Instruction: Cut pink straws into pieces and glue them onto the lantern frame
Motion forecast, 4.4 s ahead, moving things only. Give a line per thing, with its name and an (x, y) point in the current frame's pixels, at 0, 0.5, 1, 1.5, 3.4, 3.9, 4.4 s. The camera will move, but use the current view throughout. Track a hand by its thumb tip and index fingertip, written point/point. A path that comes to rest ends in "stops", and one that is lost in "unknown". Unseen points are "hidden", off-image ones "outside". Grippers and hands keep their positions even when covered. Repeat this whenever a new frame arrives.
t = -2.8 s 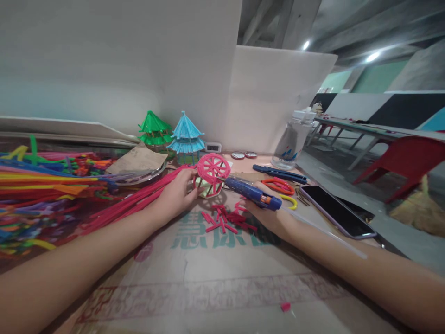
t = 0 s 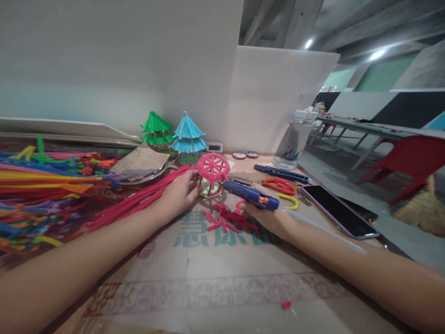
blue hot glue gun: (250, 195) (251, 194) (251, 194) (251, 194) (240, 169) (237, 169) (234, 153)
right hand: (239, 203)/(248, 202) (240, 202)/(248, 199) (240, 202)/(248, 200) (238, 202)/(247, 201) (254, 175)/(251, 171) (247, 171)/(240, 168) (240, 163)/(240, 159)

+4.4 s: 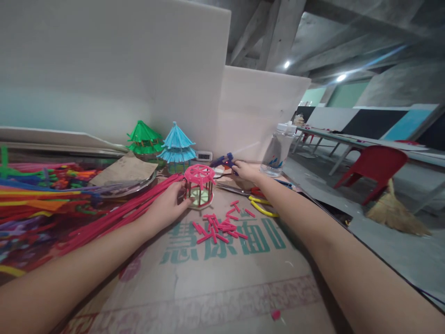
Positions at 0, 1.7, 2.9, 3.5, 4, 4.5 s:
short pink straw piece: hidden (229, 187) (216, 199) (213, 193) (215, 195) (216, 197)
left hand: (194, 198)/(193, 190) (196, 200)/(195, 192) (197, 201)/(197, 188) (196, 202)/(197, 190) (197, 203)/(198, 189) (198, 204)/(202, 188)
right hand: (229, 171)/(229, 167) (230, 189)/(231, 190) (212, 199)/(216, 210) (218, 196)/(221, 209) (214, 210)/(210, 187) (215, 208)/(211, 190)

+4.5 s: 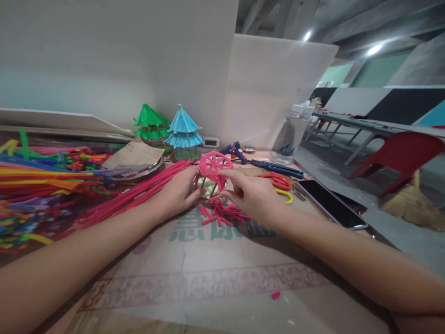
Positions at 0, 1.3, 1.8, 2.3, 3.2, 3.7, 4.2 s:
short pink straw piece: (222, 182) hidden (224, 190) (224, 190) (225, 190) (220, 185) hidden
right hand: (222, 192)/(218, 175) (224, 188)/(224, 190) (252, 152)/(254, 165) (238, 174)/(227, 177) (250, 152)/(250, 162) (258, 150)/(251, 149) (245, 181)/(245, 184)

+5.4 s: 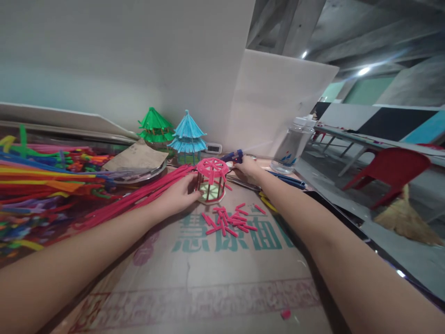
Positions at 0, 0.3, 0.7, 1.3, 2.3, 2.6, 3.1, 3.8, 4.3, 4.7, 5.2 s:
pink-topped lantern frame: (211, 180) (213, 181) (210, 177) (212, 175) (212, 175) (212, 175) (211, 176) (211, 176) (213, 176) (213, 176) (205, 173)
blue hot glue gun: (234, 157) (248, 150) (276, 186) (268, 196) (264, 194) (264, 194) (262, 194) (262, 193) (263, 194) (263, 194) (265, 190)
left hand: (206, 191)/(207, 184) (206, 193)/(208, 185) (205, 189)/(204, 182) (202, 188)/(204, 175) (202, 189)/(203, 177) (202, 189)/(203, 177) (203, 188)/(203, 179) (204, 188)/(203, 179) (204, 189)/(203, 179) (203, 189)/(204, 179) (203, 183)/(200, 175)
right hand: (234, 166)/(235, 164) (243, 160)/(244, 165) (258, 192)/(252, 190) (251, 200)/(253, 200) (248, 198)/(248, 195) (249, 198)/(248, 194) (249, 198)/(246, 192) (248, 198)/(248, 194) (249, 199)/(249, 197) (247, 198)/(251, 197) (253, 196)/(256, 192)

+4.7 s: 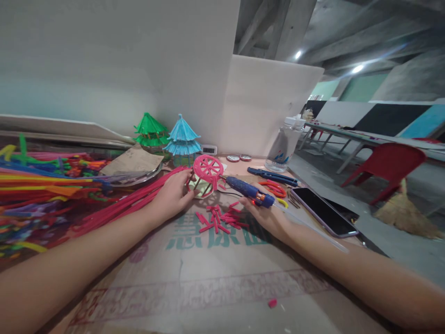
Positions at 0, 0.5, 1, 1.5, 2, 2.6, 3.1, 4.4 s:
blue hot glue gun: (248, 191) (248, 187) (235, 146) (224, 157) stops
short pink straw piece: (222, 187) (222, 187) hidden hidden hidden hidden (238, 177) (227, 185)
right hand: (237, 196)/(242, 195) (241, 194)/(246, 190) (229, 155)/(235, 158) (221, 166)/(223, 162) (235, 166)/(237, 168) (224, 181)/(226, 183) (240, 176)/(240, 175) (228, 189)/(233, 197)

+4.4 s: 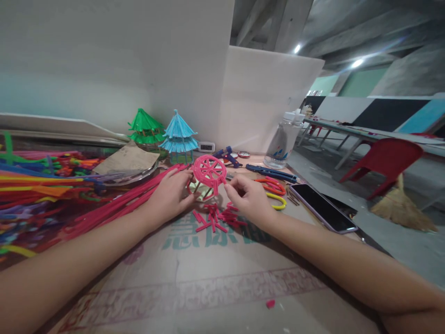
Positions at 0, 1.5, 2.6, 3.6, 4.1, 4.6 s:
right hand: (226, 187)/(231, 195) (221, 195)/(218, 179) (225, 194)/(228, 182) (226, 188)/(225, 181) (231, 186)/(227, 185) (235, 202)/(230, 202)

